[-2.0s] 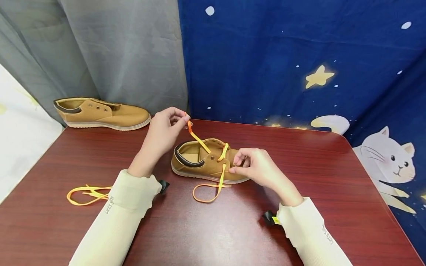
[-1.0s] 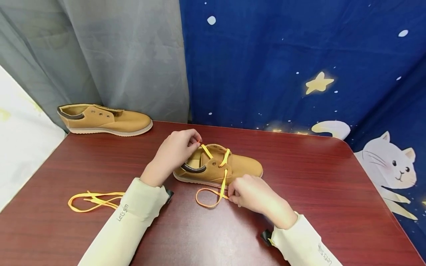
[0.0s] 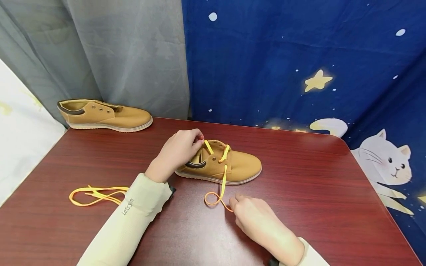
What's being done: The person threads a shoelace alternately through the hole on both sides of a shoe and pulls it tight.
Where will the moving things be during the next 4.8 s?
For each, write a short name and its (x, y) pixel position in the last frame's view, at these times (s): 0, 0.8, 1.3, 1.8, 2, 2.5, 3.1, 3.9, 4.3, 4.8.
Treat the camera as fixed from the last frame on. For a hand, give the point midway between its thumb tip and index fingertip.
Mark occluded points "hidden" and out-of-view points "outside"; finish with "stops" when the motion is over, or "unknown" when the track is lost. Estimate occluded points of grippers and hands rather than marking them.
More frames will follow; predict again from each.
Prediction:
left hand: (199, 141) (199, 141) (200, 140) (201, 139) (202, 141) (205, 139) (214, 144) (213, 143) (211, 148) (216, 151)
right hand: (235, 215) outside (218, 229) (231, 162) (229, 148) (227, 128) (225, 128) (219, 139) (220, 142) (218, 144)

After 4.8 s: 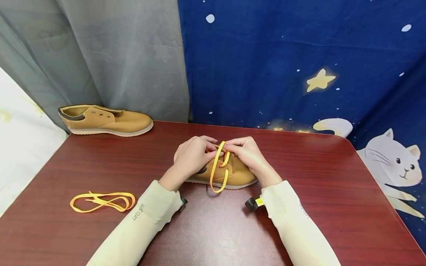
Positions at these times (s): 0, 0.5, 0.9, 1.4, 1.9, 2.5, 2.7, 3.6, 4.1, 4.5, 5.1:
left hand: (216, 154) (213, 155) (209, 157) (198, 160) (181, 172) (169, 183) (164, 185) (149, 193) (149, 199) (170, 194) (200, 167)

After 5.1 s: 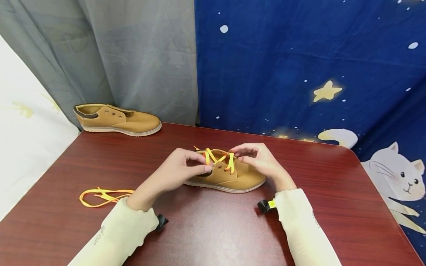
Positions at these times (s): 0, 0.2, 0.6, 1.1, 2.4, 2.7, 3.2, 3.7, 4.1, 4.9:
left hand: (207, 169) (210, 159) (214, 153) (215, 157) (218, 159) (218, 161) (217, 174) (219, 167) (220, 170) (209, 157)
right hand: (232, 155) (230, 153) (223, 161) (219, 167) (224, 168) stops

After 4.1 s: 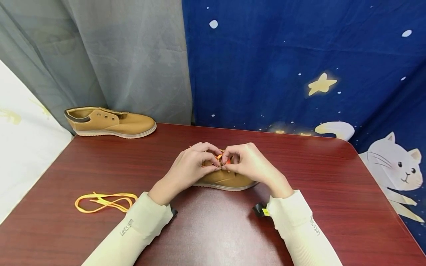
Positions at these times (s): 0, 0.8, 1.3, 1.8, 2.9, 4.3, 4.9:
left hand: (216, 169) (203, 157) (190, 162) (185, 192) (206, 199) (202, 145) (194, 128)
right hand: (220, 167) (220, 167) (220, 167) (219, 165) (217, 151) stops

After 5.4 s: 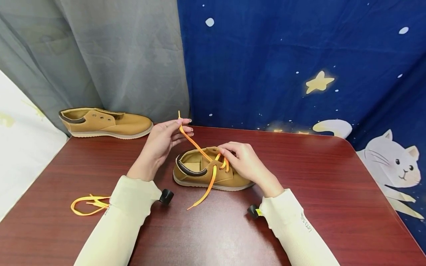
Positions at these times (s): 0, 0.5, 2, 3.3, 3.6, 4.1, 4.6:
left hand: (184, 122) (203, 150) (208, 159) (207, 150) stops
right hand: (215, 150) (215, 150) (214, 148) (210, 146) (210, 143) (206, 131) (203, 111)

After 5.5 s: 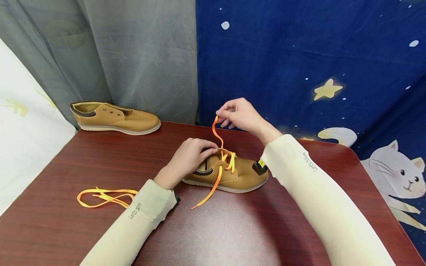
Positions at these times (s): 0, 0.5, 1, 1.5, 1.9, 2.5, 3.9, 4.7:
tan leather shoe: (223, 174) (223, 174) (223, 174) (224, 172) (233, 173) (264, 170) (289, 168) (296, 168)
left hand: (214, 150) (214, 150) (213, 151) (200, 165) (208, 166) (241, 161) (236, 147) (130, 118)
right hand: (214, 115) (227, 143) (233, 152) (226, 173) (236, 174) (267, 170) (257, 153) (216, 152)

